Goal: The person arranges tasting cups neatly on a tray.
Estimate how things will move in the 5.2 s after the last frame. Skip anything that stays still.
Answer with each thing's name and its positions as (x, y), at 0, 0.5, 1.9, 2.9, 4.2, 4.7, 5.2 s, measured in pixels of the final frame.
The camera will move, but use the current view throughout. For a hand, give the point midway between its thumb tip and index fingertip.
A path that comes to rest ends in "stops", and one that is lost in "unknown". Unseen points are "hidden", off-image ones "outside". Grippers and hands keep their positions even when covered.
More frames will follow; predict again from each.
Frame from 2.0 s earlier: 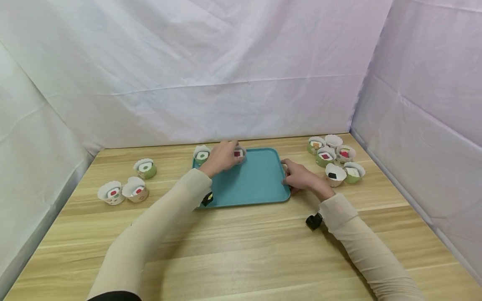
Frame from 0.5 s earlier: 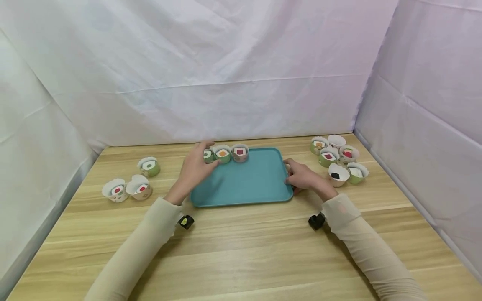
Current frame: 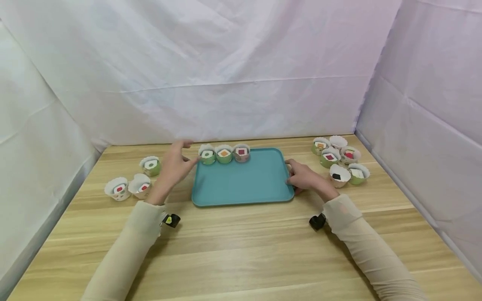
green paper cup with green-centered sushi: (151, 166) hidden (152, 166) (154, 166) (157, 157) (163, 155) (176, 156)
left hand: (195, 149) (161, 141) (151, 159) (154, 160) (159, 154) (165, 152) (178, 153)

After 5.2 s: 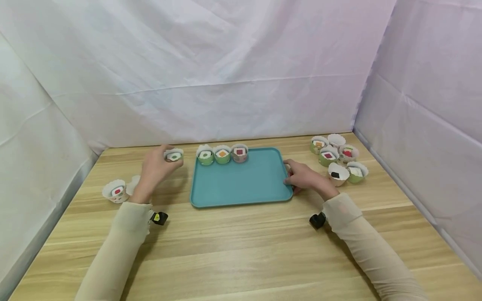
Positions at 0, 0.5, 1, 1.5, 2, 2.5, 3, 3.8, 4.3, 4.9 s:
green paper cup with green-centered sushi: (174, 157) (183, 159) (193, 162) (201, 166) (212, 171) (231, 175) (244, 172) (257, 161) (259, 158) (260, 154)
left hand: (176, 154) (185, 155) (196, 159) (204, 163) (216, 169) (236, 173) (248, 166) (260, 159) stops

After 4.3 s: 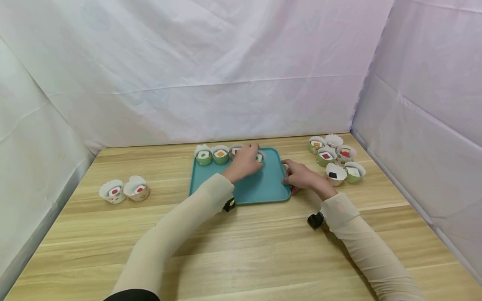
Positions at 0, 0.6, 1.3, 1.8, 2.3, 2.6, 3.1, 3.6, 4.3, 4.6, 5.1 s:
left hand: (260, 156) (258, 157) (258, 149) (253, 148) (238, 150) (223, 155) (197, 154) (163, 152) (130, 162) (117, 170) (116, 189)

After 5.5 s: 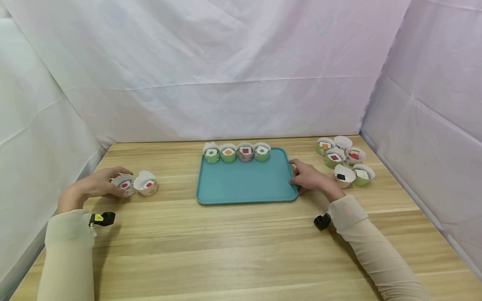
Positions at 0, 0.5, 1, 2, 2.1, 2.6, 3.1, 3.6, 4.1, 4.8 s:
white patterned paper cup with red-centered sushi: (123, 185) (121, 180) (121, 166) (156, 152) (158, 153) (181, 158) (199, 159) (208, 164) stops
left hand: (127, 185) (124, 179) (125, 161) (157, 150) (161, 150) (184, 156) (202, 158) (211, 162) stops

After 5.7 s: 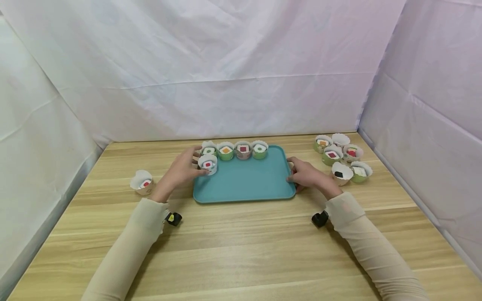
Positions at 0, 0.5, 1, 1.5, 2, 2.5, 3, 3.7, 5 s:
tan paper cup with red-centered sushi: (142, 182) (142, 182) (142, 182) (142, 182) (142, 182) (144, 184) (149, 179) (150, 166) (167, 154)
left hand: (204, 159) (197, 157) (183, 159) (164, 156) (151, 167) (151, 177) (149, 178) (149, 163) (166, 153)

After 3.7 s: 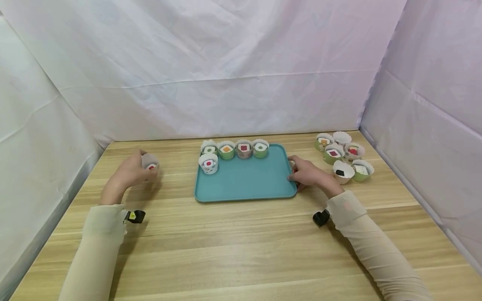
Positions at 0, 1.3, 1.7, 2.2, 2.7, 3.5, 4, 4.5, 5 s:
tan paper cup with red-centered sushi: (150, 166) (166, 153) (173, 153) (183, 154) (194, 151) (218, 153) (225, 154) (227, 157) (227, 160)
left hand: (149, 162) (167, 152) (173, 152) (184, 153) (197, 150) (220, 151) (226, 152) (228, 157) (229, 160)

